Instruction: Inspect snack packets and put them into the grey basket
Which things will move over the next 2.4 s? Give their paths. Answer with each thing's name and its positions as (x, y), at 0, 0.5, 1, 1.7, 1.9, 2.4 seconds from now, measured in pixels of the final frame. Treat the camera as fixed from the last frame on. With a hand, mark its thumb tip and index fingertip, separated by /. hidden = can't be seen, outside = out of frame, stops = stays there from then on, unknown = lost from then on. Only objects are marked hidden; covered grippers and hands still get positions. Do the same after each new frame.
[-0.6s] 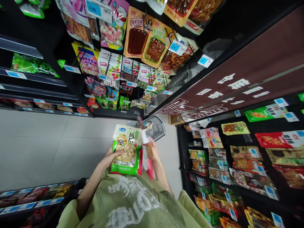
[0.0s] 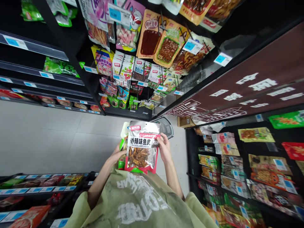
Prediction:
red and silver spicy fish skin packet: (143, 148) (148, 155) (171, 134) (159, 130) (159, 129) (154, 115)
stack of green and red snack packets: (124, 147) (126, 149) (116, 148) (104, 154) (102, 155) (104, 140)
left hand: (129, 151)/(127, 140) (128, 152)/(127, 143) (112, 149)/(114, 145) (99, 159)/(101, 153) (98, 159)/(101, 151) (101, 141)/(101, 137)
right hand: (158, 138)/(159, 135) (164, 140)/(163, 137) (182, 134)/(182, 131) (171, 127)/(172, 124) (175, 125)/(176, 121) (159, 112)/(157, 112)

